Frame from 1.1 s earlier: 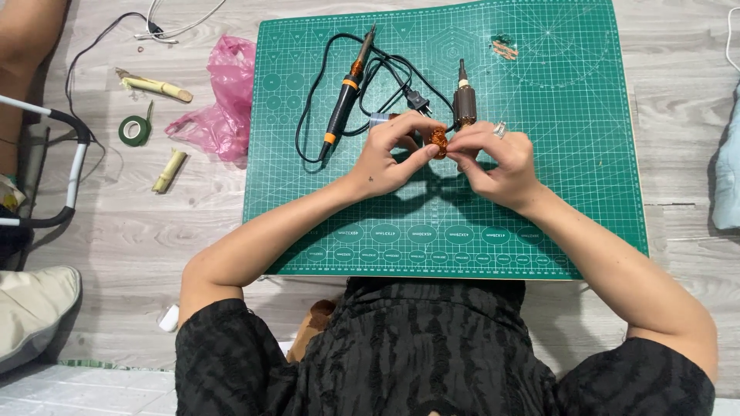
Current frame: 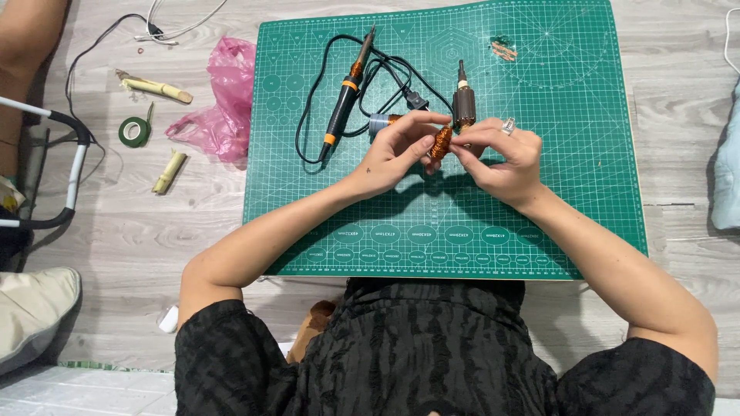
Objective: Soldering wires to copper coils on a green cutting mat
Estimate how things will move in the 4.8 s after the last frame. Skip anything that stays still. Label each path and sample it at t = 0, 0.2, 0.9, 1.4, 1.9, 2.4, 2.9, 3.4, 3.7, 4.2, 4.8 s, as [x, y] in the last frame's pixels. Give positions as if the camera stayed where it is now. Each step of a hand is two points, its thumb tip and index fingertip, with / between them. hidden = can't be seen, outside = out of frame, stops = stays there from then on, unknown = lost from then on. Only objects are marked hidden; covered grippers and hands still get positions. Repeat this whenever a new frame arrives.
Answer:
left hand: [430, 136]/[449, 114] [433, 136]/[450, 112] [445, 151]/[455, 128] [439, 135]/[450, 104] [435, 133]/[446, 105] [449, 155]/[451, 125] [454, 155]/[455, 132] [452, 151]/[454, 131] [453, 159]/[450, 133] stops
right hand: [456, 141]/[455, 141] [452, 147]/[453, 142] [452, 152]/[454, 155] [452, 136]/[453, 144] [455, 139]/[451, 142] [458, 148]/[452, 149] [461, 151]/[461, 142] [470, 146]/[466, 140] [471, 144]/[467, 141] [472, 140]/[465, 147] [469, 143]/[470, 147]

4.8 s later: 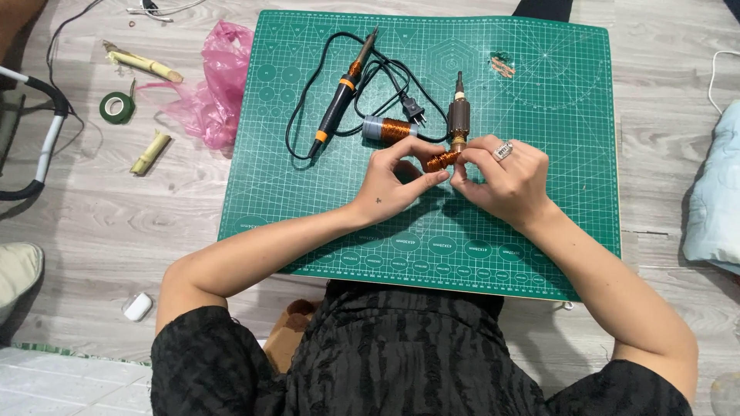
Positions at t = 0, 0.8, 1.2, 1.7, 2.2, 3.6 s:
left hand: [446, 173]/[446, 146] [447, 176]/[449, 152] [447, 172]/[454, 153] [438, 173]/[449, 166] [432, 166]/[448, 158] [432, 172]/[454, 171]
right hand: [462, 155]/[464, 160] [466, 164]/[468, 169] [469, 163]/[473, 165] [461, 166]/[467, 169] [466, 162]/[463, 151] [460, 164]/[452, 144]

